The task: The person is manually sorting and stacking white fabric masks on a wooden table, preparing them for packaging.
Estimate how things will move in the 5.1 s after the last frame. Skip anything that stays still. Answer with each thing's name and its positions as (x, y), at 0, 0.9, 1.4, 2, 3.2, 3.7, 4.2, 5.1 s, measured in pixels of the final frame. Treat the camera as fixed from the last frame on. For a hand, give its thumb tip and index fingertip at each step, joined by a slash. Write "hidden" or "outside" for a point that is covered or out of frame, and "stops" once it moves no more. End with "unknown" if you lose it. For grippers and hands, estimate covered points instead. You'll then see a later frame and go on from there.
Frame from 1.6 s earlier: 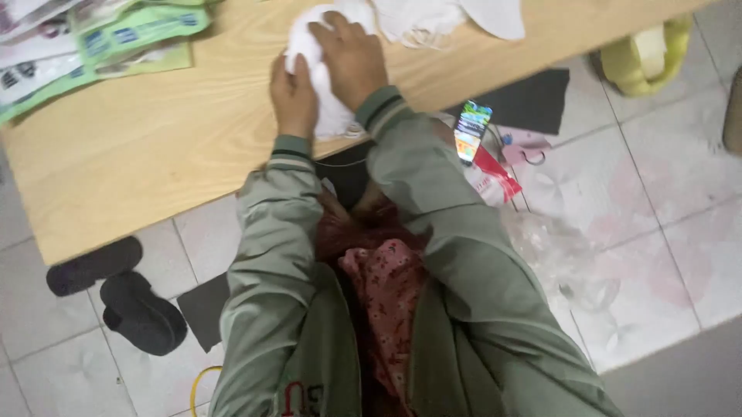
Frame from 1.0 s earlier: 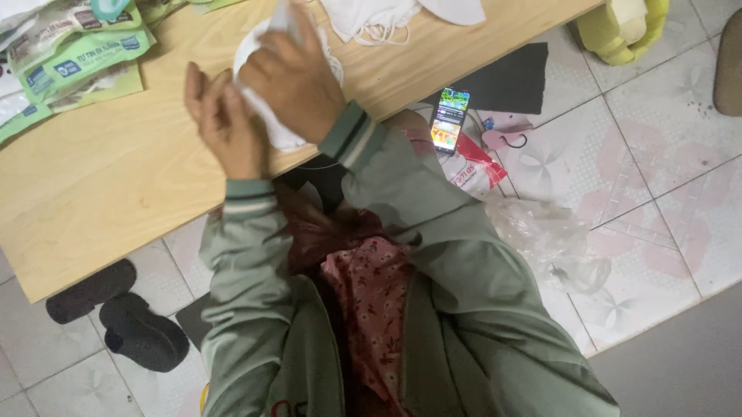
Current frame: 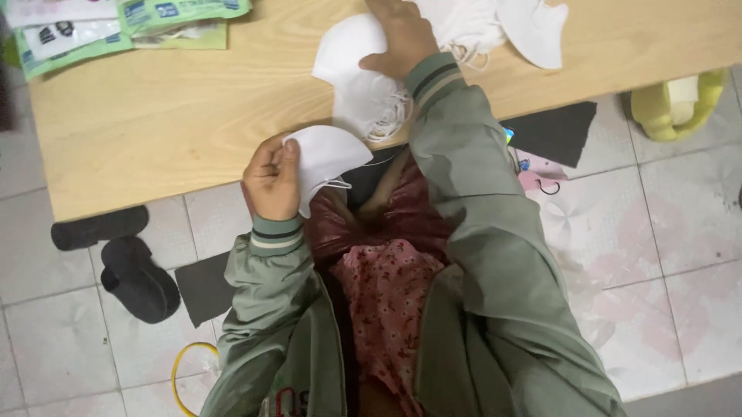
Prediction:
bunch of white fabric masks: (325, 160) (303, 163) (334, 182) (336, 185) (297, 165) (323, 188) (323, 193) (293, 170)
white fabric mask: (354, 52) (368, 114) (343, 170) hidden hidden hidden hidden hidden
left hand: (292, 144)/(290, 135) (271, 155)/(273, 142) (295, 166)/(301, 158) (297, 174)/(308, 163) (263, 167)/(267, 156) (302, 178)/(306, 168) (298, 180)/(313, 169) (257, 168)/(263, 154)
right hand: (361, 62)/outside (402, 68)/(400, 56) (374, 135)/(376, 130) (367, 144)/(372, 141) (332, 159)/(331, 163) (309, 160)/(313, 134) (322, 158)/(322, 146) (365, 93)/(363, 88)

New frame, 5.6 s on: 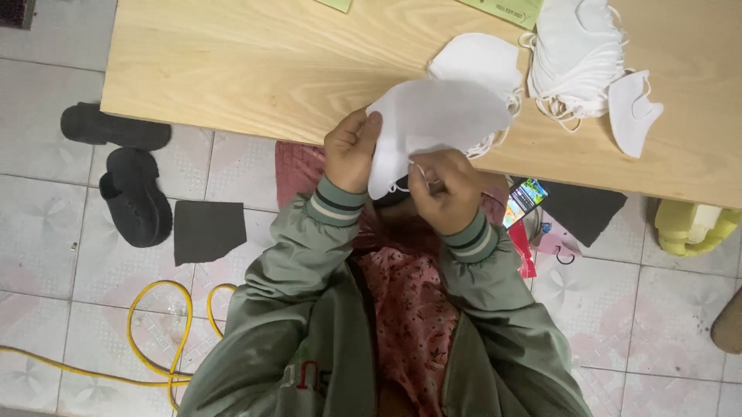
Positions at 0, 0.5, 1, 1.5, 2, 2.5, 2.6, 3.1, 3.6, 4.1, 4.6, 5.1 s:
bunch of white fabric masks: (400, 133) (406, 122) (402, 127) (401, 125) (418, 138) (419, 131) (416, 124) (415, 119) (410, 118) (423, 135) (407, 116) (405, 114)
white fabric mask: hidden hidden (453, 87) (450, 92) (427, 144) hidden hidden hidden hidden hidden hidden hidden
white fabric mask: hidden hidden hidden hidden hidden hidden hidden (475, 75) (488, 127) (428, 136) hidden hidden
left hand: (370, 113)/(382, 110) (384, 96)/(395, 92) (390, 103)/(398, 97) (381, 103)/(391, 95) (390, 102)/(400, 96) (396, 107)/(403, 96) (388, 105)/(396, 93) (384, 98)/(392, 84) (390, 100)/(394, 86) (405, 107)/(408, 92) (384, 105)/(387, 90) (382, 102)/(386, 91)
right hand: (411, 162)/(408, 158) (463, 93)/(475, 80) (438, 95)/(435, 37) (446, 70)/(438, 55) (445, 105)/(448, 88) (451, 92)/(452, 85) (492, 66)/(488, 60) (470, 74)/(496, 29) (496, 104)/(513, 81) (434, 111)/(451, 97) (487, 56)/(497, 47) (481, 65)/(501, 38)

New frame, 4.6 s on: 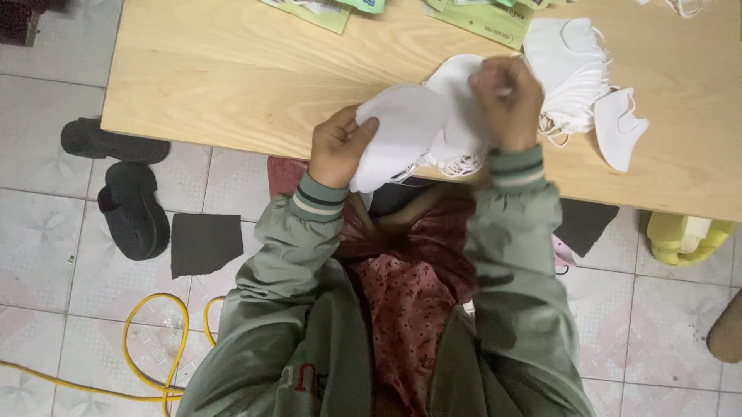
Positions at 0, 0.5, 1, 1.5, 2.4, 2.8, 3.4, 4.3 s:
bunch of white fabric masks: (398, 133) (396, 132) (388, 125) (413, 143) (395, 131) (393, 131) (411, 133) (390, 122)
white fabric mask: hidden (461, 95) (495, 109) (419, 139) hidden hidden hidden hidden
white fabric mask: hidden hidden hidden hidden (457, 101) (460, 101) (427, 130) hidden
left hand: (375, 123)/(378, 108) (373, 121)/(377, 109) (365, 113)/(366, 95) (394, 121)/(397, 109) (370, 119)/(375, 106) (366, 120)/(372, 108) (381, 116)/(386, 105) (360, 111)/(364, 97)
right hand: (475, 75)/(484, 66) (471, 82)/(489, 57) (546, 69)/(558, 61) (445, 105)/(450, 99) (458, 87)/(478, 64) (482, 74)/(490, 72) (438, 105)/(455, 89) (464, 90)/(491, 47)

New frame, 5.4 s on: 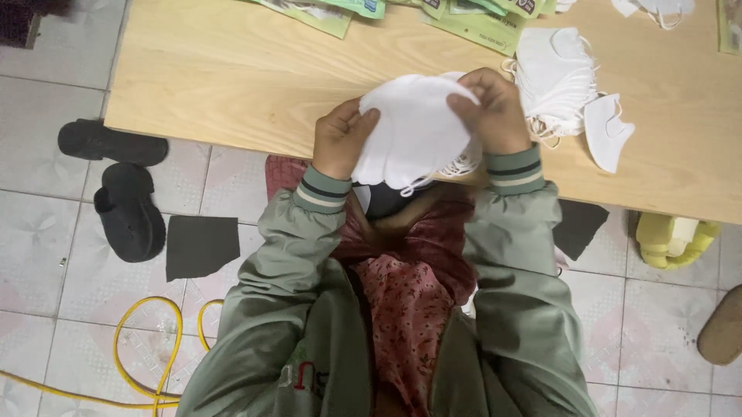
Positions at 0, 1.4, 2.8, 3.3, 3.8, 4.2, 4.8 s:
bunch of white fabric masks: (408, 130) (387, 122) (391, 186) (404, 203) (419, 193) (410, 131) (433, 39)
left hand: (376, 113)/(379, 100) (361, 111)/(360, 97) (364, 173)/(364, 154) (385, 201)/(345, 143) (397, 192)/(409, 181) (395, 121)/(408, 104) (421, 25)/(435, 17)
right hand: (449, 97)/(454, 87) (471, 100)/(477, 85) (424, 173)/(450, 122) (427, 182)/(437, 157) (443, 169)/(456, 143) (468, 112)/(472, 89) (446, 105)/(454, 80)

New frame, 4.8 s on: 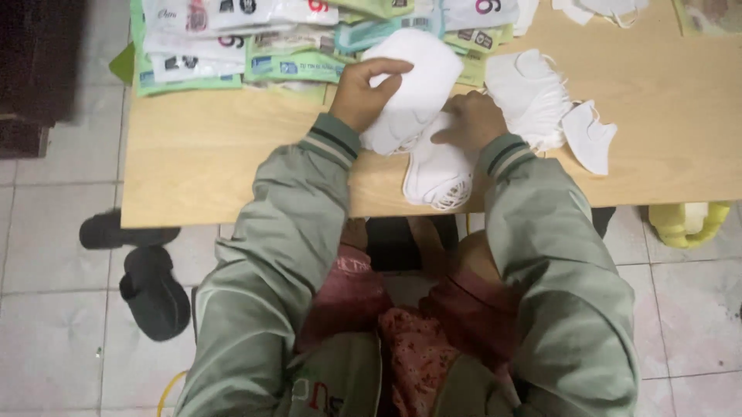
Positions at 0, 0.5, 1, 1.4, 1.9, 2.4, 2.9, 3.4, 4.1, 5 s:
bunch of white fabric masks: (410, 87) (388, 69) (387, 65) (421, 97) (389, 102) (376, 84) (377, 75) (367, 72) (391, 98) (378, 86)
white fabric mask: (438, 162) (438, 162) (451, 132) (427, 117) hidden hidden hidden hidden hidden hidden
white fabric mask: hidden hidden hidden hidden hidden hidden (424, 142) (436, 121) (395, 108) hidden
left hand: (397, 76)/(410, 68) (372, 62)/(389, 53) (389, 56)/(392, 50) (424, 75)/(429, 71) (375, 91)/(373, 84) (359, 71)/(354, 63) (362, 67)/(370, 62) (354, 59)/(364, 50) (381, 74)/(382, 68) (362, 73)/(369, 62)
right hand: (434, 139)/(440, 113) (440, 118)/(452, 103) (470, 85)/(474, 70) (436, 65)/(449, 47) (428, 140)/(439, 105) (432, 119)/(438, 82) (433, 116)/(435, 91) (455, 92)/(460, 84) (415, 83)/(428, 55) (436, 124)/(440, 95)

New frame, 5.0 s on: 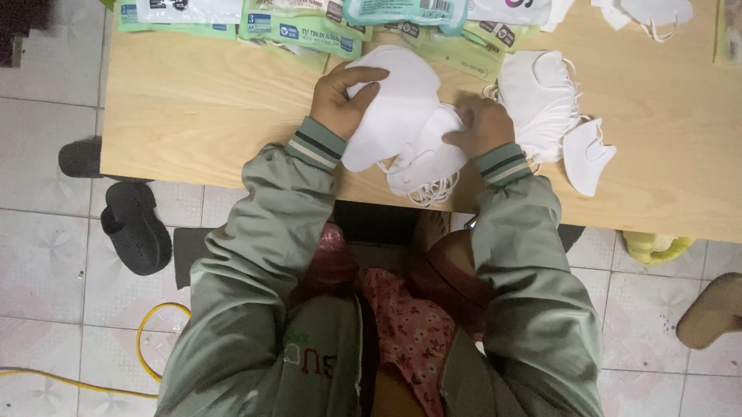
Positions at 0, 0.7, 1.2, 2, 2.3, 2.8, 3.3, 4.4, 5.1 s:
bunch of white fabric masks: (391, 102) (386, 106) (382, 111) (402, 128) (382, 117) (378, 119) (384, 119) (392, 137) (380, 116)
white fabric mask: hidden (438, 135) (458, 127) (407, 134) hidden hidden hidden hidden hidden
white fabric mask: hidden hidden hidden hidden hidden (437, 134) (449, 127) (399, 136) hidden
left hand: (375, 84)/(384, 74) (371, 83)/(381, 79) (380, 82)/(382, 85) (396, 95)/(397, 91) (369, 80)/(371, 78) (367, 82)/(368, 82) (372, 86)/(372, 82) (385, 96)/(395, 91) (362, 79)/(371, 72)
right hand: (446, 135)/(454, 102) (477, 102)/(477, 87) (489, 99)/(492, 94) (436, 99)/(437, 95) (441, 109)/(451, 82) (443, 122)/(464, 78) (472, 102)/(484, 90) (417, 122)/(427, 99) (445, 116)/(459, 79)

